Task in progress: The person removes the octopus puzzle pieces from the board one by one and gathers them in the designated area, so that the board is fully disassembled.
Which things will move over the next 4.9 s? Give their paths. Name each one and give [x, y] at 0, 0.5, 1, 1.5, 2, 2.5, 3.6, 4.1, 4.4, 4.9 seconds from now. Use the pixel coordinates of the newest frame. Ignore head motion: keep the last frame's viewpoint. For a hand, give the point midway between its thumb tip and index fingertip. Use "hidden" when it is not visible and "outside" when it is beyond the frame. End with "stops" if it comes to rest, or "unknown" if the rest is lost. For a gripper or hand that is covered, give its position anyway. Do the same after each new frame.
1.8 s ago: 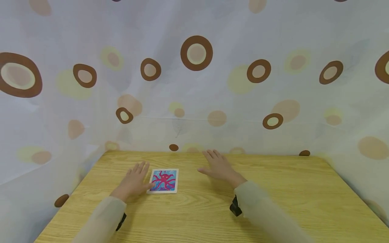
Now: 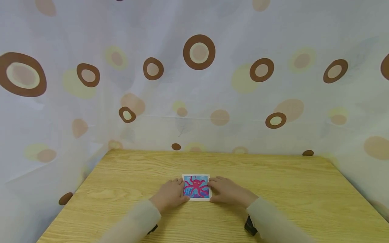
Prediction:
square wooden puzzle board: [196, 187] [213, 194] stops
light blue corner puzzle piece: [188, 179] [188, 179] [188, 179] [188, 179] [188, 179] [203, 184] [212, 175] [235, 170] [238, 172] [238, 173]
left hand: [192, 187] [208, 194] [205, 186] [206, 185] unknown
right hand: [212, 188] [229, 196] [219, 184] [209, 183] [209, 184] [209, 181] [217, 172] [240, 166] stops

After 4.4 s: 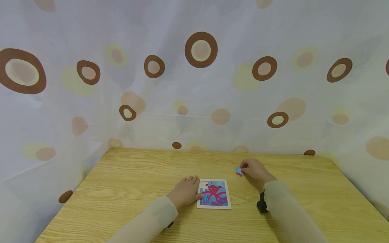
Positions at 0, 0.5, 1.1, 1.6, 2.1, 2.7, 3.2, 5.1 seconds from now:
blue and red edge puzzle piece: [212, 185] [212, 185] [212, 185] [212, 185] [212, 185] [212, 183] [213, 183] [274, 173]
right hand: [243, 167] [242, 166] [222, 173] [212, 184] [212, 185] [214, 182] [217, 177] [276, 168]

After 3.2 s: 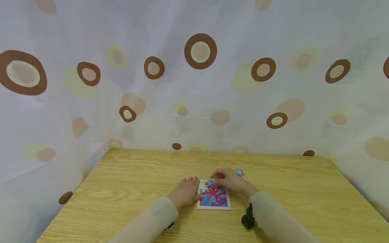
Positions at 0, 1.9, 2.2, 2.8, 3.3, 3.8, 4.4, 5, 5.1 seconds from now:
blue and red edge puzzle piece: [212, 183] [273, 174] stops
right hand: [216, 177] [276, 168] [274, 164] [248, 162] [226, 179] [222, 186] [222, 186] [223, 180] [223, 180]

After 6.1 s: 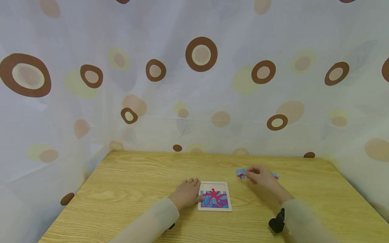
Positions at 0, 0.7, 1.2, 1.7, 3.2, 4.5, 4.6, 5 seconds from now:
blue corner puzzle piece with red tip: [242, 173] [303, 176] [305, 176] [306, 177] stops
right hand: [248, 171] [307, 174] unknown

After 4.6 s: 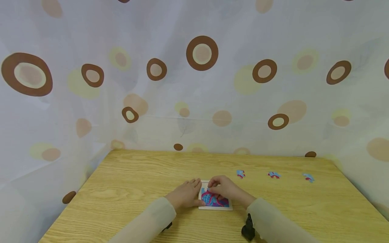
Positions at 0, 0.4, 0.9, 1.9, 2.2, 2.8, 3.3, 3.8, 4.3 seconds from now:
blue puzzle piece with red tentacles: [207, 193] [207, 193] [214, 188] [250, 207] [251, 209] stops
right hand: [212, 186] [212, 186] [219, 181] [254, 199] [254, 202] [247, 194] [225, 187] [219, 188] [218, 189]

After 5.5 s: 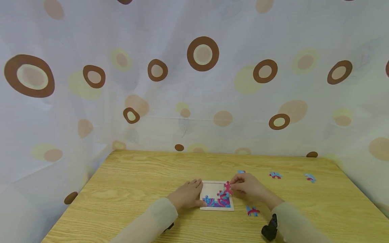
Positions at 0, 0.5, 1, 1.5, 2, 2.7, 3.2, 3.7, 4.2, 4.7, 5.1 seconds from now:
mostly red puzzle piece: [229, 188] [268, 193] [294, 211] stops
right hand: [234, 183] [271, 187] [297, 203] [297, 205] [293, 198] [252, 185] [231, 190] [226, 191] [226, 191] [228, 194] [228, 194]

